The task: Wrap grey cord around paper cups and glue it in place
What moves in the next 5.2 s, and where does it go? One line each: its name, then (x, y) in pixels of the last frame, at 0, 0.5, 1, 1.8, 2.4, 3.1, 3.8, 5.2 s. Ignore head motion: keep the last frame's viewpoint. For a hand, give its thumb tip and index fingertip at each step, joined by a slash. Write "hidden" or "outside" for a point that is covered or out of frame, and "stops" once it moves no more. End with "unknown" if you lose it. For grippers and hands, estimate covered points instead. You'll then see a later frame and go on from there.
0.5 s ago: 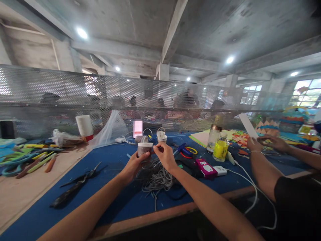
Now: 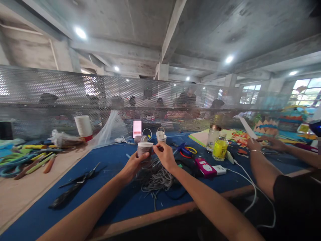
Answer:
right hand: (155, 146)/(155, 150) (155, 146)/(155, 150) (155, 146)/(155, 151) (155, 146)/(155, 151) (155, 146)/(155, 150) (155, 146)/(155, 151) (156, 145)/(154, 150) (148, 156)/(145, 153)

